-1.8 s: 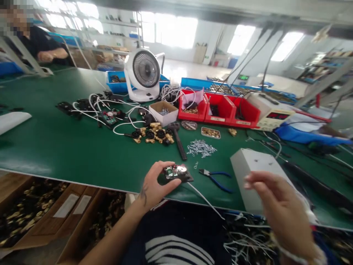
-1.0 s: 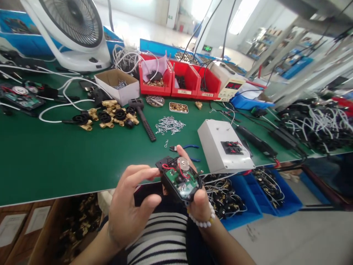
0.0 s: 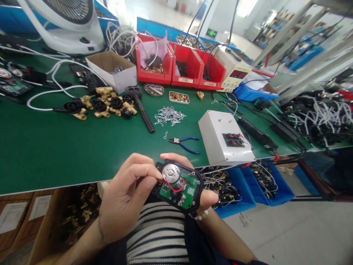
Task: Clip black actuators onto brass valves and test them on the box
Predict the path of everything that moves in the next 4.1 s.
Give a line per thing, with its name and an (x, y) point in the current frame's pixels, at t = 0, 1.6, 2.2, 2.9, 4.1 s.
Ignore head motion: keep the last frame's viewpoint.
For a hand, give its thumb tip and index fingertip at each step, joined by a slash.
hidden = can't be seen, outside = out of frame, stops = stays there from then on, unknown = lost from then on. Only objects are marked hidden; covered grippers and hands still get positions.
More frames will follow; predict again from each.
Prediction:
black actuator with white cable: (178, 186) (173, 189) (154, 151) (136, 144) (139, 145)
brass valve with black collar: (77, 109) (77, 109) (97, 109) (118, 153) (171, 171)
left hand: (150, 173)/(159, 179) (157, 179)/(169, 174) (107, 114)/(106, 109) (111, 163)/(110, 144) (139, 151)/(130, 143)
right hand: (212, 194)/(160, 155) (201, 191)/(155, 158) (147, 160)/(154, 136) (151, 166)/(136, 160) (175, 183)/(166, 156)

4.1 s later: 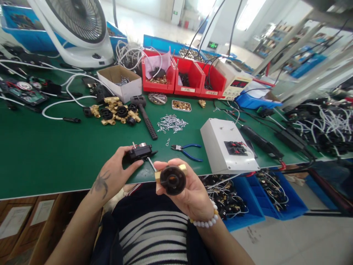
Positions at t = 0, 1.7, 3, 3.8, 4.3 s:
black actuator with white cable: (141, 152) (153, 152) (175, 163) (144, 152) (159, 152)
brass valve with black collar: hidden hidden (180, 191) (150, 165) (160, 165)
left hand: (141, 158)/(133, 150) (142, 159)/(147, 130) (180, 195)/(168, 158) (151, 169)/(138, 146) (162, 167)/(154, 144)
right hand: (175, 192)/(167, 164) (172, 182)/(161, 166) (203, 158)/(175, 149) (168, 146)/(163, 144) (170, 142)/(167, 143)

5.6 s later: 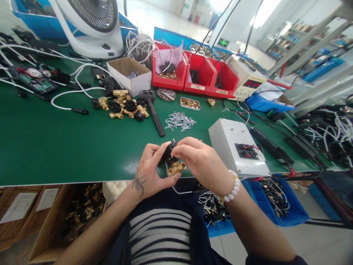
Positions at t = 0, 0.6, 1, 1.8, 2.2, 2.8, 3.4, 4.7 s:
blue-handled pliers: (200, 151) (200, 151) (194, 148) (236, 140) (196, 156) (200, 155) (204, 153) (193, 160)
right hand: (177, 150)/(171, 155) (187, 145)/(189, 127) (198, 148)/(192, 154) (217, 145)/(211, 133) (199, 154)/(194, 148) unknown

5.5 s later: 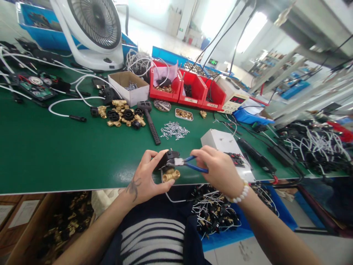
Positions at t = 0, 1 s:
right hand: (201, 159)/(192, 159) (194, 165)/(187, 163)

